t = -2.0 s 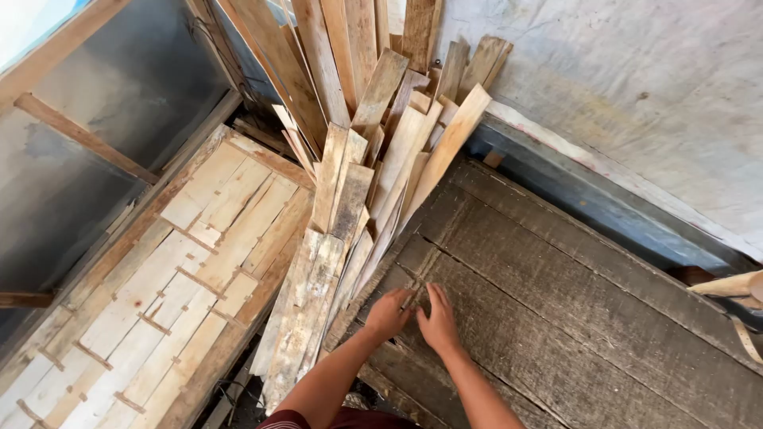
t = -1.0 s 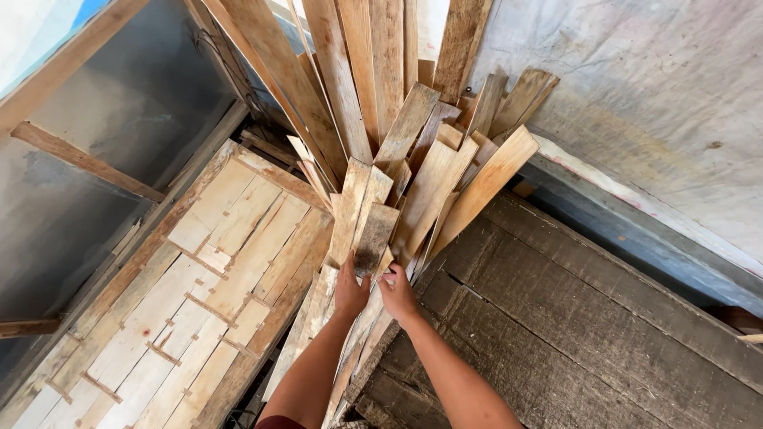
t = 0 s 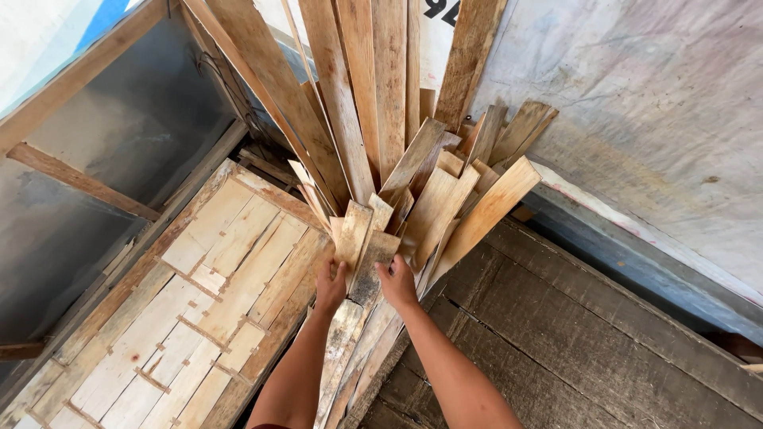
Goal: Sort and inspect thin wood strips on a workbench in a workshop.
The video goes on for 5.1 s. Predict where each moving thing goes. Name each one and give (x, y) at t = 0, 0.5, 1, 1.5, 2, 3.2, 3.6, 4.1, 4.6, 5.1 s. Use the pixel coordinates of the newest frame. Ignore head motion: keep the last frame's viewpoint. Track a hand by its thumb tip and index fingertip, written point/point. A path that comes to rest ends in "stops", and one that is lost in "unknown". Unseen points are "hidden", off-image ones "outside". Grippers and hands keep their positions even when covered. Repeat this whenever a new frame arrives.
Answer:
thin wood strip with dark mottled face: (366, 284) (373, 293) (363, 288) (373, 304) (410, 313) (484, 303) (561, 353) outside outside outside
thin wood strip with blue stain: (378, 217) (384, 208) (377, 213) (395, 236) (429, 252) (491, 273) (549, 318) (646, 402) outside outside
thin tan wood strip with dark specks: (349, 244) (359, 255) (351, 251) (361, 264) (388, 270) (469, 266) (534, 301) (611, 382) (576, 403) (572, 403)
left hand: (343, 263)/(340, 258) (351, 265)/(352, 268) (339, 257)/(345, 266) (349, 276)/(350, 276) (398, 302)/(370, 273) (438, 339)/(396, 285) (475, 363)/(461, 304) (553, 406)/(593, 369) outside/(609, 420) outside/(628, 427)
right hand: (377, 263)/(395, 254) (387, 266)/(399, 259) (372, 262)/(377, 253) (376, 271)/(381, 264) (442, 247)/(442, 241) (497, 274)/(495, 272) (668, 323)/(669, 304) outside outside outside

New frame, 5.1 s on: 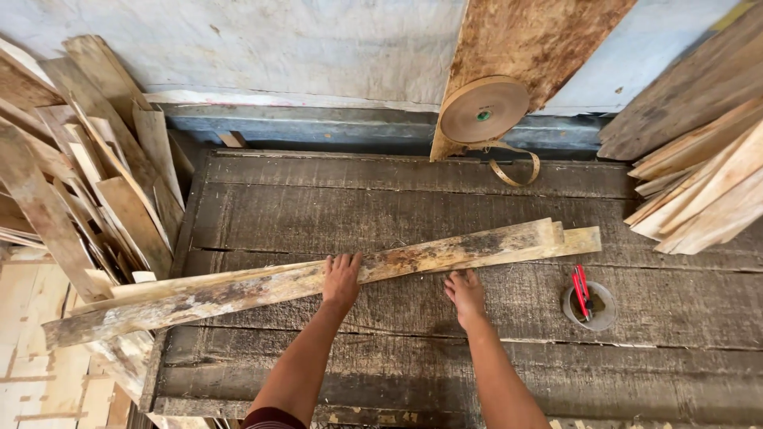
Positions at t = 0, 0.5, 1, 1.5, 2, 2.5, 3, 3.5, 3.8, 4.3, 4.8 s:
thin wood strip with dark mottled face: (364, 269) (373, 269) (338, 279) (333, 279) (350, 247) (365, 255) (373, 264) (368, 242) (371, 235) (388, 223) (402, 204)
thin wood strip with blue stain: (387, 257) (394, 259) (356, 268) (378, 269) stops
thin tan wood strip with dark specks: (352, 260) (360, 231) stops
left hand: (348, 279)/(358, 251) (380, 283)/(386, 252) (316, 302)/(313, 271) (305, 283)/(303, 277) (327, 253)/(324, 252) (349, 260)/(342, 245) (350, 257)/(347, 257) (357, 231)/(354, 233) (370, 240)/(357, 220) (385, 242)/(374, 209) (385, 222)/(378, 197)
right hand: (453, 274)/(468, 266) (431, 277)/(439, 265) (364, 287)/(364, 262) (354, 279)/(357, 261) (379, 240)/(382, 238) (389, 262)/(393, 240) (396, 246)/(401, 248) (394, 253)/(397, 218) (399, 245)/(398, 213) (410, 234)/(410, 203) (435, 214)/(437, 186)

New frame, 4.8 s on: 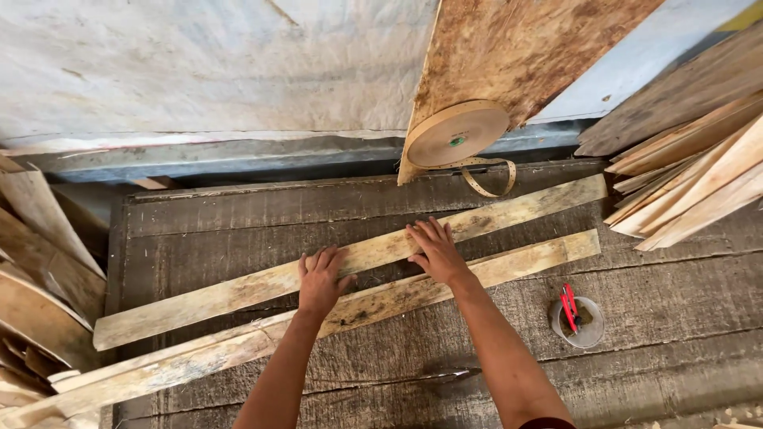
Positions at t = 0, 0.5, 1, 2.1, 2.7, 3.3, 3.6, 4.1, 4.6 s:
thin wood strip with dark mottled face: (372, 253) (379, 238) (376, 232) (364, 219) (365, 209) (356, 214) (351, 216) (353, 214) (380, 213)
left hand: (356, 278)/(344, 250) (355, 257)/(349, 233) (346, 251)/(343, 229) (321, 241)/(326, 217) (329, 239)/(319, 217) (328, 246)/(308, 225) (327, 247)/(306, 227) (327, 248)/(307, 228) (324, 259)/(311, 236)
right hand: (410, 258)/(408, 226) (410, 244)/(409, 217) (408, 240)/(408, 213) (403, 230)/(408, 205) (399, 224)/(409, 201) (399, 223)/(407, 207) (398, 226)/(406, 208) (400, 224)/(406, 207) (402, 233)/(409, 208)

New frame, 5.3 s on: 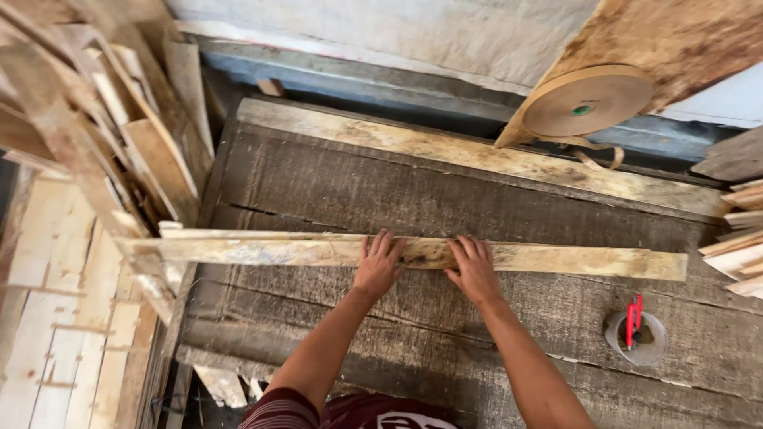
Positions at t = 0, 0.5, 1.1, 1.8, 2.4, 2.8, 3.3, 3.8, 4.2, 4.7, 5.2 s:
thin wood strip with blue stain: (420, 254) (423, 255) (448, 253) (473, 282) (452, 343) (425, 345) (422, 355) (416, 377) (415, 377) (411, 376) (420, 382)
thin tan wood strip with dark specks: (405, 240) (405, 240) (405, 240) (405, 240) (405, 240) (405, 240) (405, 240) (405, 240) (405, 240) (405, 240) (424, 256)
left hand: (399, 269)/(403, 237) (405, 271)/(408, 236) (411, 270)/(417, 233) (426, 294)/(430, 259) (408, 353)/(412, 321) (378, 362)/(381, 332) (377, 357)/(378, 331) (375, 385)/(371, 361) (373, 384)/(370, 363) (373, 362)/(367, 355) (377, 282)/(372, 259)
right hand: (444, 271)/(449, 240) (449, 277)/(451, 240) (478, 275)/(490, 236) (519, 306)/(527, 275) (495, 369)/(506, 340) (470, 380)/(483, 345) (458, 382)/(471, 353) (457, 395)/(466, 383) (453, 395)/(464, 382) (453, 382)/(465, 376) (452, 303)/(458, 292)

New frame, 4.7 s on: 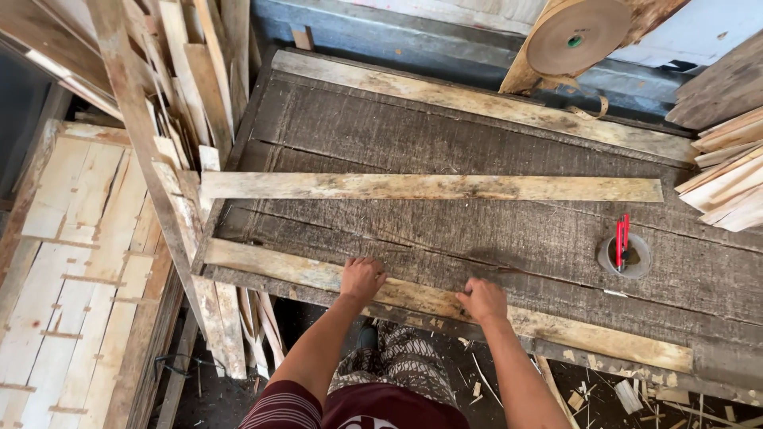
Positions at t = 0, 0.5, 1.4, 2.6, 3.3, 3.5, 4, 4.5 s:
thin tan wood strip with dark specks: (435, 187) (434, 187) (433, 191) (401, 246) (432, 244) (470, 257) (548, 300) (543, 331)
left hand: (387, 277)/(381, 272) (391, 207)/(388, 185) (394, 189)/(388, 188) (357, 224)/(320, 208) (422, 262)/(426, 267) (466, 280)/(470, 277) (530, 328)/(521, 294) (486, 359)/(491, 321)
right hand: (459, 297)/(470, 291) (459, 224)/(464, 216) (472, 184)/(474, 183) (428, 262)/(438, 274) (450, 300)/(450, 296) (471, 308)/(467, 304) (538, 315)/(534, 304) (564, 339)/(560, 338)

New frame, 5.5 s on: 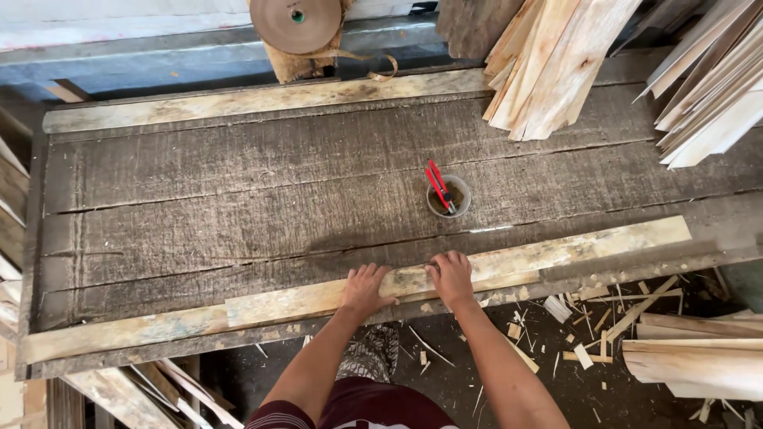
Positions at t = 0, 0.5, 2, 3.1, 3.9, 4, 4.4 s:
thin tan wood strip with dark specks: (459, 269) (486, 271) (610, 254) (684, 238) (719, 235) (719, 234) (726, 233)
left hand: (395, 301)/(387, 268) (418, 274)/(412, 272) (497, 264)/(490, 263) (519, 258)/(515, 256) (540, 266)/(541, 249) (540, 267)/(542, 249) (550, 275)/(556, 259)
right hand: (428, 266)/(433, 259) (457, 267)/(467, 264) (570, 251)/(576, 249) (580, 246)/(576, 242) (589, 244)/(589, 243) (593, 244)/(593, 243) (605, 242)/(605, 239)

